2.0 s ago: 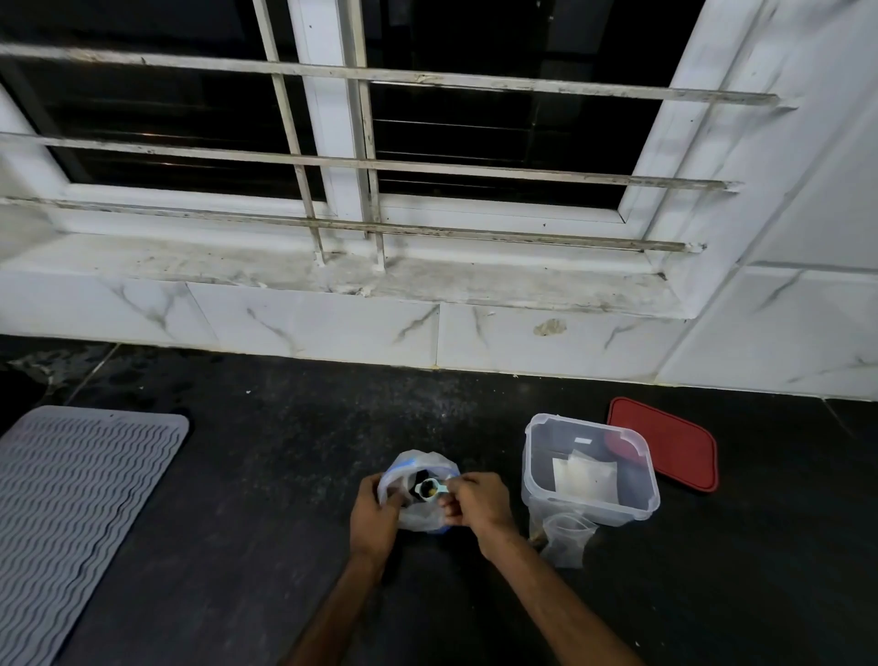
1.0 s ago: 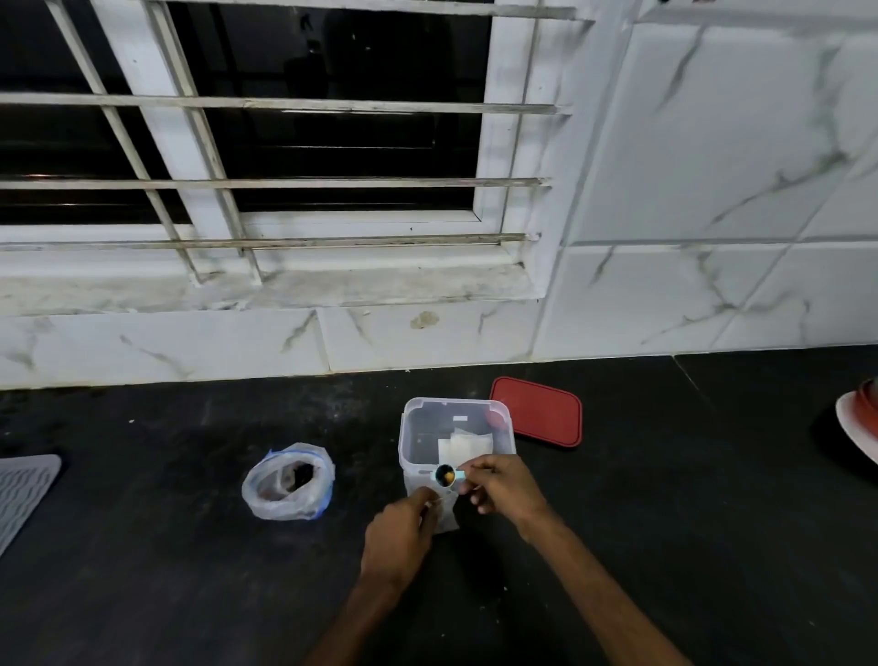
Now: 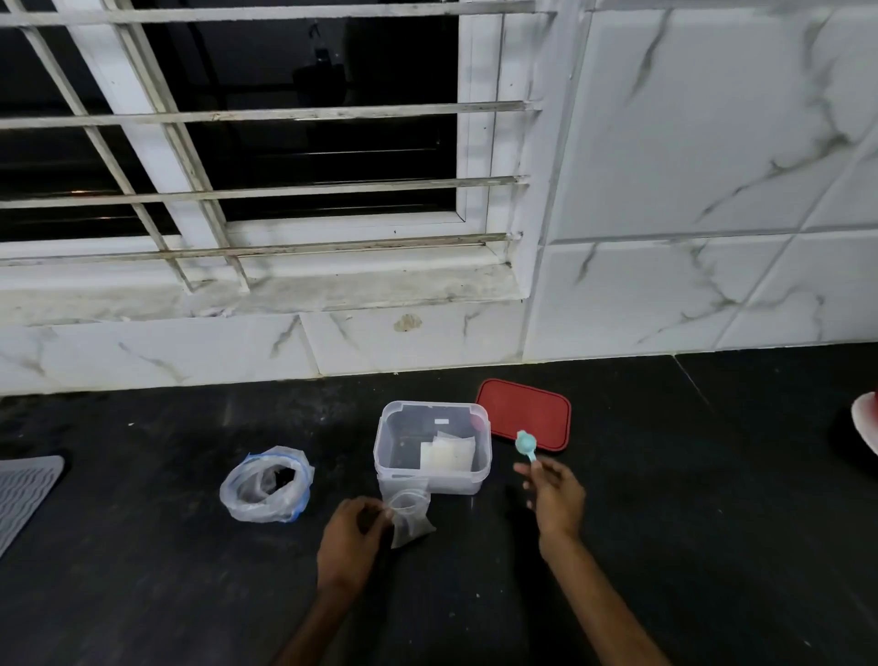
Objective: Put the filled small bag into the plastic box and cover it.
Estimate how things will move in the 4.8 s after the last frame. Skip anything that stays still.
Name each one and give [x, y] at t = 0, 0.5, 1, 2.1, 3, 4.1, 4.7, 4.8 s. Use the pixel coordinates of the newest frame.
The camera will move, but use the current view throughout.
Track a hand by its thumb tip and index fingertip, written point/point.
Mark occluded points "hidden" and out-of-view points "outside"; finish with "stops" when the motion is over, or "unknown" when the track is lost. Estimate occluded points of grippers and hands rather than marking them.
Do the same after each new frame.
light blue measuring spoon: [530, 452] [525, 478] [526, 487] stops
small transparent zip bag: [409, 518] [418, 500] [390, 501] [363, 486] [385, 491] [397, 490] [388, 476] [394, 478]
left hand: [391, 517]/[386, 509] [404, 498]/[401, 497] [382, 486]/[384, 483] [344, 465]/[342, 469] [362, 477]/[362, 473] [374, 455]/[375, 456] [369, 474]/[374, 481] [373, 480]/[377, 487]
right hand: [533, 467]/[534, 461] [537, 466]/[547, 457] [402, 484]/[400, 481] [368, 473]/[372, 477] [402, 469]/[404, 467] [386, 450]/[385, 453] [398, 458]/[401, 456] [408, 462]/[408, 466]

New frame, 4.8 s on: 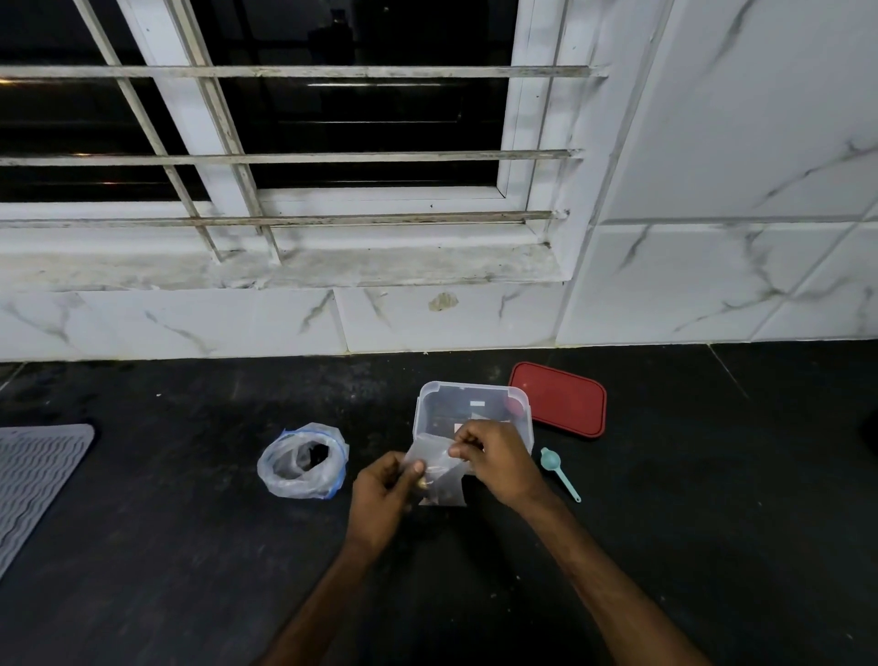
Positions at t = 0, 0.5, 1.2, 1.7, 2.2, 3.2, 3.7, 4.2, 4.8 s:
small transparent zip bag: [436, 466] [436, 500] [444, 485] stops
small transparent zip bag: hidden hidden hidden hidden hidden [421, 425] [393, 461] [365, 454] [395, 483]
left hand: [419, 467]/[423, 475] [428, 502]/[422, 493] [424, 467]/[422, 446] [429, 472]/[424, 447] [444, 490]/[434, 462] [439, 430]/[445, 446] [371, 458]/[369, 477] [357, 472]/[365, 470] [398, 529]/[389, 496]
right hand: [452, 451]/[454, 454] [450, 486]/[456, 470] [486, 435]/[487, 427] [477, 434]/[472, 424] [500, 426]/[485, 410] [443, 418]/[441, 410] [399, 438]/[401, 428] [366, 460]/[372, 454] [376, 524]/[385, 506]

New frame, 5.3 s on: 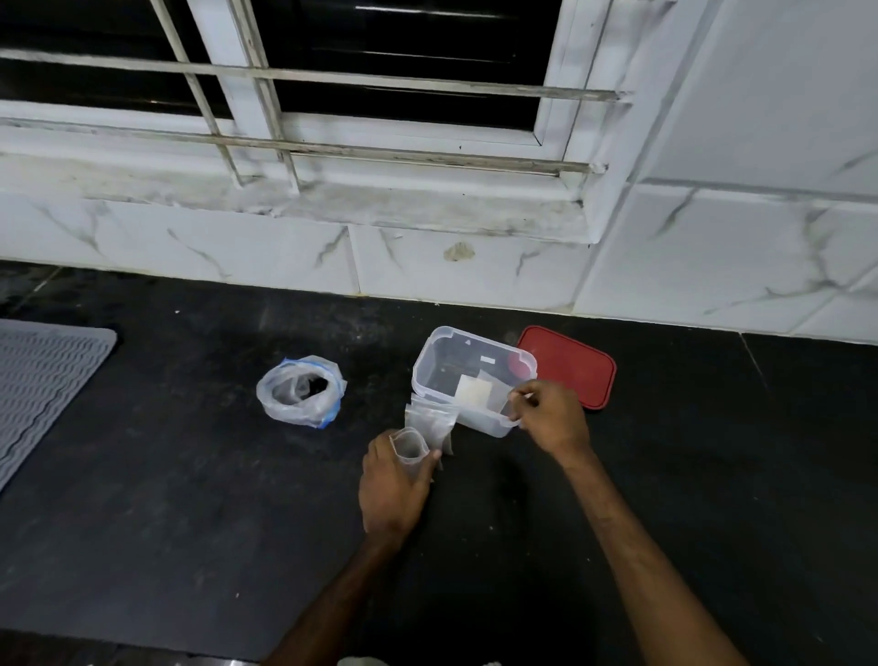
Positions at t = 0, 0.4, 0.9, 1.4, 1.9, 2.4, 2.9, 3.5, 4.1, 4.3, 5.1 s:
light blue measuring spoon: [560, 428] [563, 421] [553, 343] [341, 403] [298, 390] [306, 415] hidden hidden [326, 410] [332, 404] [337, 411]
small transparent zip bag: [410, 449] [421, 453] [427, 463] stops
blue-rimmed plastic bag of black granules: [302, 391] [302, 391] [302, 391] [302, 391] [297, 402] [301, 423] [309, 405] [314, 410] [319, 419] [321, 412] [326, 417]
left hand: [437, 452]/[398, 434] [457, 449]/[406, 423] [417, 412]/[384, 394] [289, 420]/[253, 431] [271, 396]/[274, 400] [279, 411]/[293, 409] [294, 386]/[286, 402] [291, 380]/[293, 391] [292, 396]/[299, 401] [292, 388]/[294, 391] [311, 391]/[311, 402]
right hand: [516, 402]/[509, 406] [541, 443]/[569, 424] [546, 354]/[566, 341] [356, 405]/[351, 411] [306, 395]/[317, 388] [310, 419]/[318, 419] [322, 390]/[326, 399] [332, 404]/[341, 398] [339, 409]/[337, 427] [346, 402]/[344, 418] [341, 417]/[350, 412]

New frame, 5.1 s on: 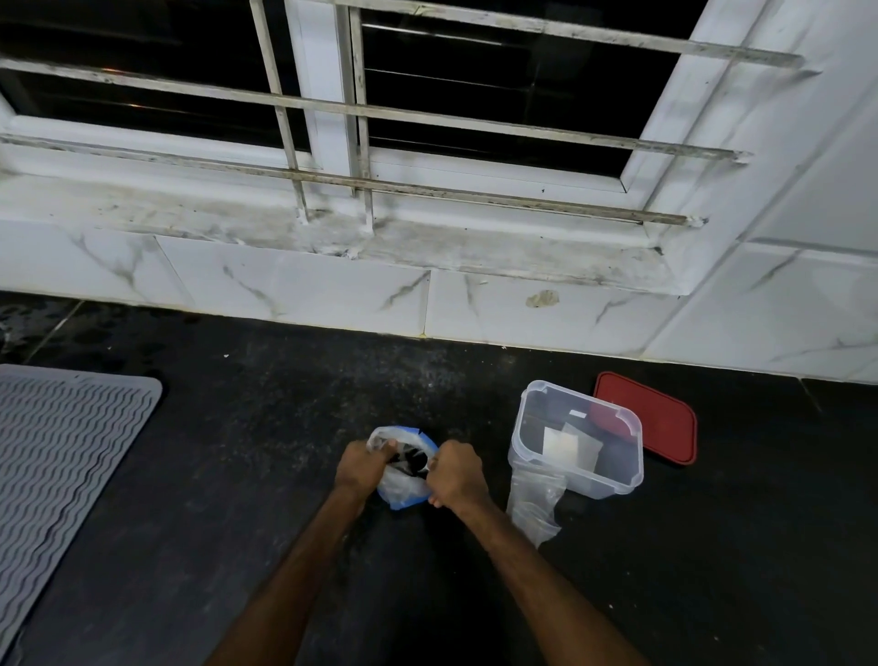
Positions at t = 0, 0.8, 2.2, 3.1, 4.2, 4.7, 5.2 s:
light blue measuring spoon: [423, 464] [430, 453] [533, 459] [561, 494] [589, 471] [571, 458] [465, 478]
small transparent zip bag: [536, 526] [536, 526] [536, 526] [554, 522] [577, 543] [567, 537] [567, 537]
left hand: [393, 441]/[389, 451] [397, 439]/[396, 441] [508, 497]/[506, 470] [552, 519]/[557, 505] [583, 545]/[581, 537] [542, 519]/[541, 494] [401, 479]/[365, 479]
right hand: [427, 472]/[434, 465] [438, 460]/[435, 469] [546, 462]/[540, 472] [573, 490]/[567, 494] [603, 481]/[597, 474] [588, 473]/[578, 467] [476, 479]/[473, 483]

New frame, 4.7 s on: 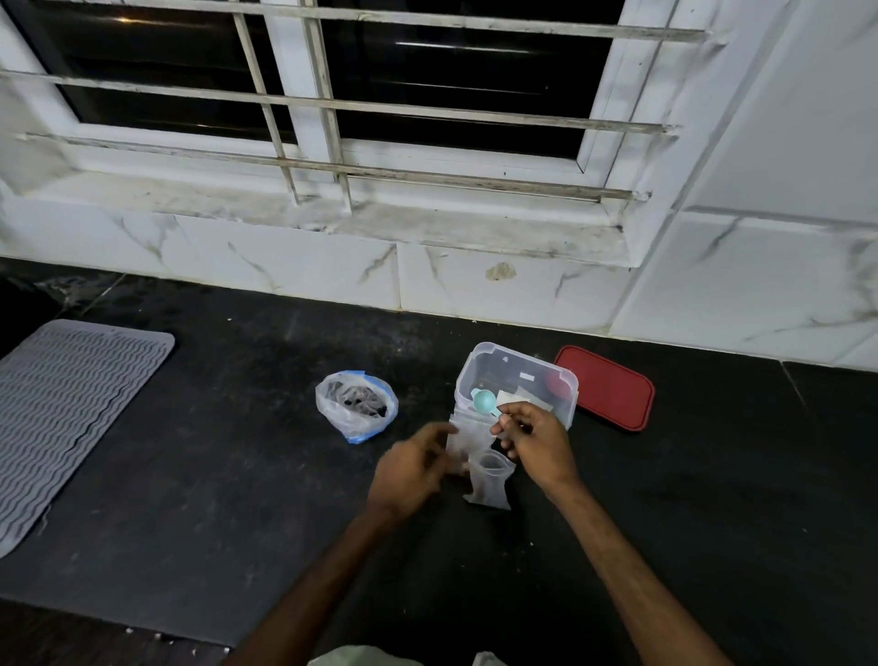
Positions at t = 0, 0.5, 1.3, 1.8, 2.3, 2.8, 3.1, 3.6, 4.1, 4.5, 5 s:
light blue measuring spoon: [491, 406] [392, 414] [373, 405] [361, 405] [372, 407] [373, 411] [366, 405] [413, 409] [503, 446] [502, 464] [500, 463]
blue-rimmed plastic bag of black granules: [357, 405] [357, 405] [355, 404] [360, 405] [364, 413] [364, 413] [355, 409] [337, 396] stops
left hand: [453, 453]/[457, 433] [341, 413]/[315, 415] [351, 398]/[340, 394] [359, 413]/[342, 386] [347, 413]/[343, 425] [353, 407]/[343, 403] [340, 396]/[330, 403] [336, 392]/[312, 367] [474, 486]/[483, 469] [480, 490]/[493, 478] [478, 487]/[489, 479]
right hand: [506, 421]/[497, 415] [401, 416]/[399, 420] [385, 404]/[387, 406] [362, 410]/[370, 411] [379, 411]/[381, 417] [380, 415]/[375, 427] [375, 408]/[369, 423] [422, 413]/[416, 420] [513, 450]/[506, 460] [512, 465]/[506, 473] [507, 465]/[497, 452]

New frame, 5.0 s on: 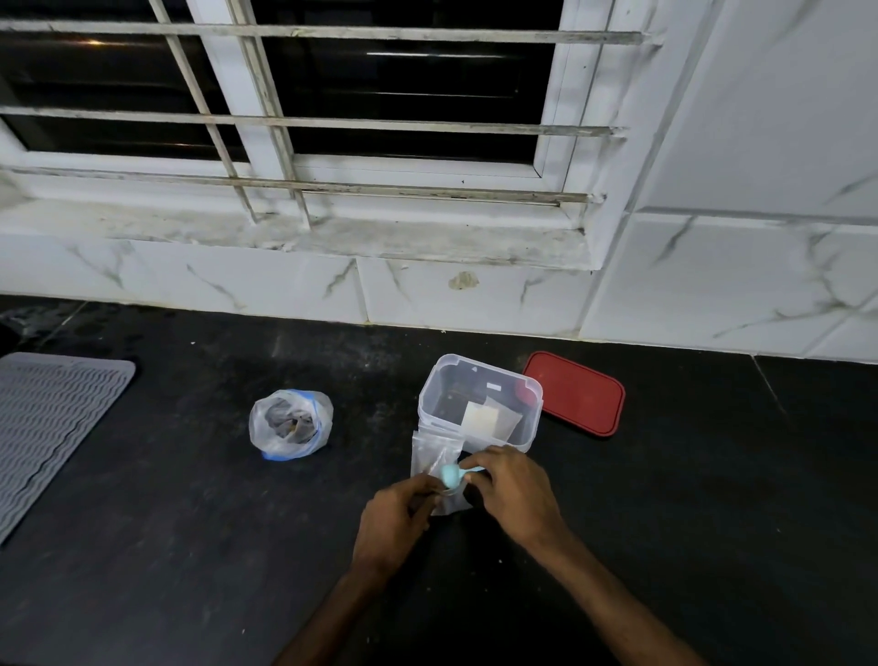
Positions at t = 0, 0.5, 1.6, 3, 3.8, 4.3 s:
light blue measuring spoon: [461, 472] [465, 440] [316, 421] [439, 450] [500, 465] [541, 484]
blue-rimmed plastic bag of black granules: [291, 424] [291, 424] [308, 420] [294, 424] stops
left hand: [439, 499]/[449, 490] [407, 467]/[408, 452] [293, 431]/[281, 427] [413, 493]/[407, 466] [434, 478]/[430, 476] [442, 476]/[439, 473]
right hand: [467, 474]/[458, 461] [479, 439]/[470, 437] [328, 425]/[324, 432] [459, 452]/[449, 451] [513, 468]/[507, 463] [555, 486]/[563, 471]

